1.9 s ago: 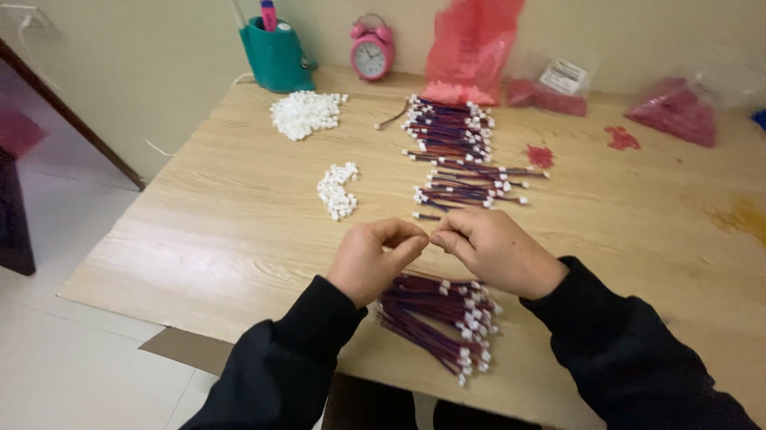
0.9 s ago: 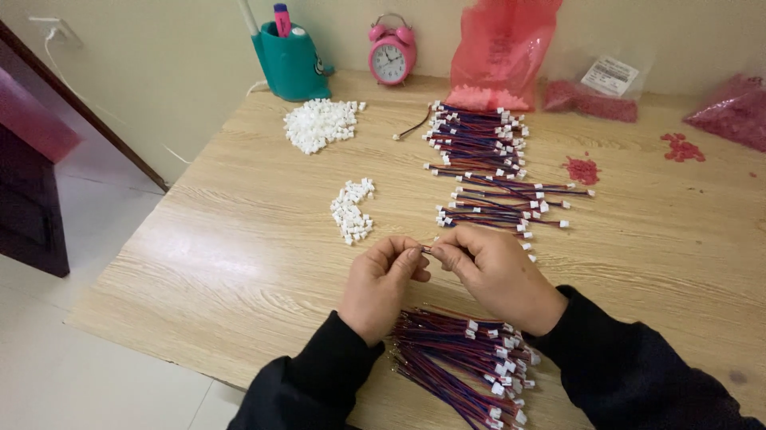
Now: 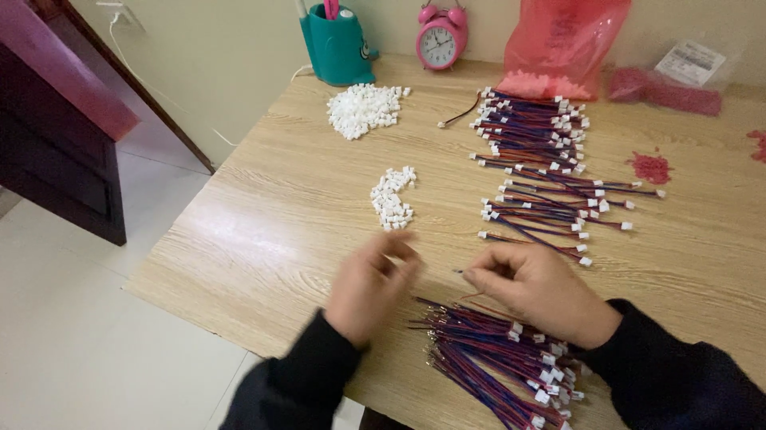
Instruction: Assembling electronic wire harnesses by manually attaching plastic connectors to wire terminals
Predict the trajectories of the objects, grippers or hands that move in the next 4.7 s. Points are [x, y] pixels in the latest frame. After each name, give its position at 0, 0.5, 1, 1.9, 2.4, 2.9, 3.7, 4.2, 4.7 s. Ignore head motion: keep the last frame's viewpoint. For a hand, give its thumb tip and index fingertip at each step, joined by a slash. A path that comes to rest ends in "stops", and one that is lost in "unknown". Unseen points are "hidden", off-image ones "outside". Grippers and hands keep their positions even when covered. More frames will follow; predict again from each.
red and blue wire harness: [472, 279] [477, 272] [481, 267] [496, 242] [492, 240] [487, 239] [491, 240] [486, 241] [483, 239]
small white plastic connector: hidden hidden hidden [462, 218] [471, 227] [473, 230] [477, 233] stops
left hand: [413, 264]/[412, 238] [392, 235]/[390, 226] [381, 227]/[379, 226] [456, 215]/[467, 204] [465, 225]/[473, 218] [465, 228]/[475, 221] stops
right hand: [473, 276]/[466, 277] [482, 268]/[475, 269] [486, 263]/[480, 265] [499, 239]/[494, 239] [493, 236]/[491, 239] [495, 238]/[493, 241] [498, 242]/[499, 242] [493, 240]/[493, 242] [495, 238]/[493, 242]

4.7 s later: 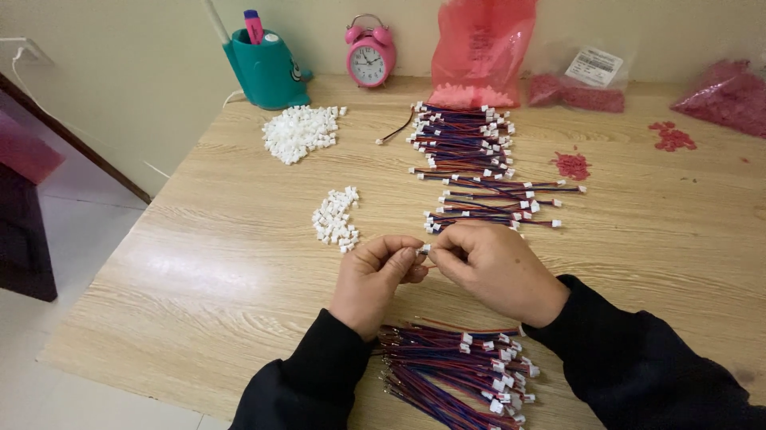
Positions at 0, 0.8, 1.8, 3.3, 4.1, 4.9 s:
red and blue wire harness: [429, 253] [422, 251] [428, 249] [478, 252] [478, 252] hidden
red and blue wire harness: hidden hidden hidden [482, 297] [483, 293] [467, 275]
left hand: [411, 251]/[418, 242] [402, 243]/[411, 238] [410, 248]/[417, 241] [441, 352]/[438, 344] [433, 333]/[437, 323] [458, 276]/[458, 284]
right hand: [433, 254]/[433, 258] [424, 255]/[417, 258] [433, 252]/[446, 261] [532, 307]/[529, 302] [533, 304]/[531, 301] [478, 278]/[480, 278]

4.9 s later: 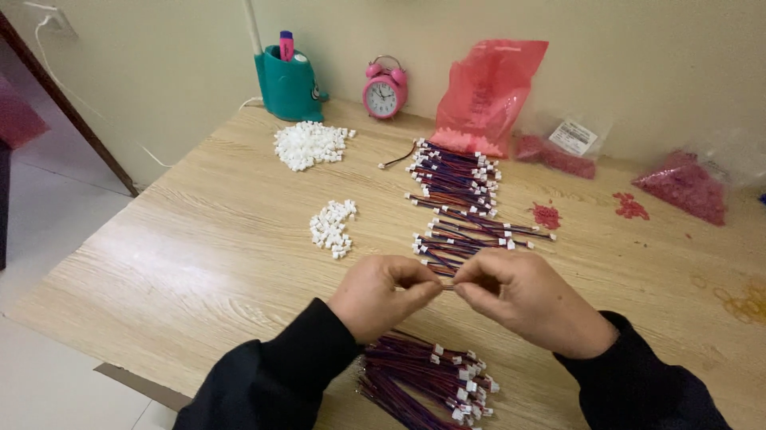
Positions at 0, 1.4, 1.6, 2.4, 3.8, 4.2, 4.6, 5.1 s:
red and blue wire harness: [448, 287] [414, 264] [416, 265] [411, 290] stops
small white plastic connector: hidden hidden hidden hidden [362, 256] [382, 269] [394, 278] [395, 282]
left hand: [440, 287]/[438, 295] [402, 263]/[407, 265] [402, 265]/[406, 267] [310, 248]/[311, 239] [366, 263]/[363, 253] [380, 272]/[389, 261] [386, 275]/[397, 266] [387, 281]/[400, 273]
right hand: [457, 290]/[459, 290] [428, 264]/[423, 273] [428, 263]/[421, 266] [415, 282]/[411, 290] [420, 286]/[416, 293] [415, 288]/[413, 296] stops

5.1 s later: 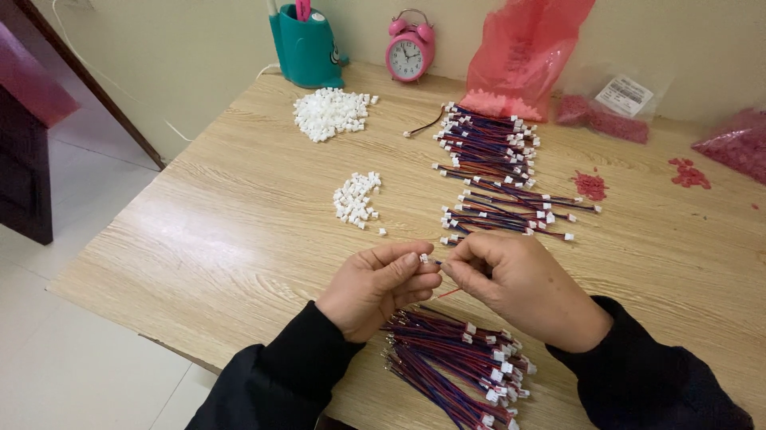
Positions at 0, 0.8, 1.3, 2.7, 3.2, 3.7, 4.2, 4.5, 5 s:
small white plastic connector: [425, 258] [429, 263] [433, 266] [438, 261] [440, 253] [441, 253] [444, 250] stops
left hand: [417, 258]/[430, 248] [422, 263]/[431, 258] [429, 266]/[432, 258] [433, 261]/[434, 251] [433, 252]/[438, 245] [435, 254]/[438, 247] [436, 251]/[441, 244] stops
right hand: [446, 265]/[449, 274] [451, 265]/[451, 273] [451, 269]/[459, 275] [448, 266]/[447, 269] [453, 260]/[449, 263] [449, 259]/[446, 260] [454, 256]/[452, 259] [454, 250]/[451, 252] [450, 251]/[450, 255]

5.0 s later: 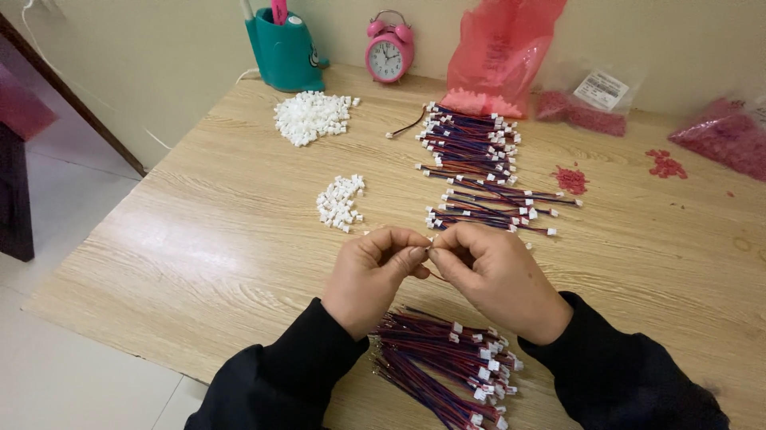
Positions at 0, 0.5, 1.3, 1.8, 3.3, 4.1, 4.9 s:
red and blue wire harness: [431, 256] [425, 250] [421, 245] [423, 249] [437, 227] [448, 233] [448, 233]
small white plastic connector: [427, 248] [418, 246] [408, 244] [412, 249] [415, 219] [404, 232] [404, 232]
red and blue wire harness: hidden hidden hidden hidden hidden [422, 320] [444, 284]
left hand: [424, 248]/[428, 241] [412, 246]/[418, 240] [402, 241]/[409, 237] [406, 248]/[414, 242] [415, 222]/[417, 216] [378, 273]/[376, 267] [462, 288]/[462, 280]
right hand: [432, 252]/[432, 256] [431, 248]/[425, 246] [426, 255]/[421, 256] [434, 253]/[435, 258] [448, 245]/[453, 237] [451, 328]/[453, 321] [473, 284]/[484, 284]

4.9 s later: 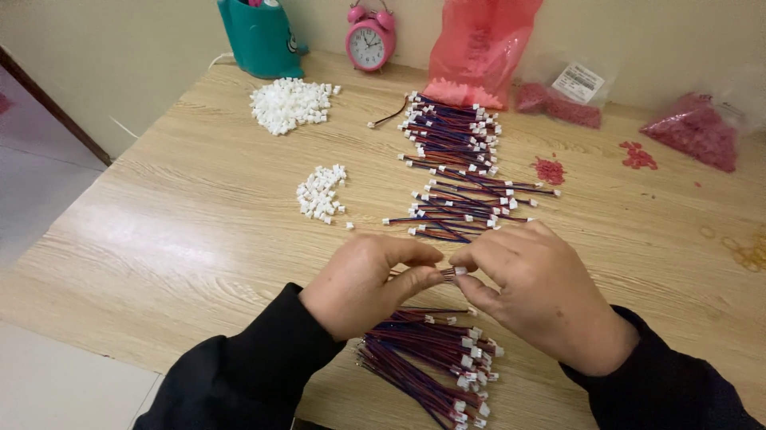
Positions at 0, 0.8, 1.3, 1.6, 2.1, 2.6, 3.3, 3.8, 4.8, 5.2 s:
red and blue wire harness: [425, 274] [385, 240] [401, 241] [405, 229] [421, 236] [397, 241] [395, 241] [393, 241] [399, 246] [400, 250]
bunch of finished wire harnesses: [472, 207] [472, 207] [464, 165] [457, 171] stops
left hand: [443, 277]/[444, 269] [387, 246]/[389, 240] [400, 244]/[405, 242] [406, 230]/[405, 236] [377, 247]/[379, 247] [388, 247]/[394, 242] [383, 248]/[385, 242] [381, 243]/[382, 243] [315, 248]/[318, 237] [353, 229]/[352, 224]
right hand: [453, 273]/[465, 272] [453, 275]/[440, 277] [437, 182]/[435, 175] [438, 193]/[426, 187] [468, 217]/[469, 233] [400, 249]/[395, 250] [407, 236]/[407, 249] [402, 246]/[400, 251] [403, 244]/[404, 254] [401, 247]/[398, 252]

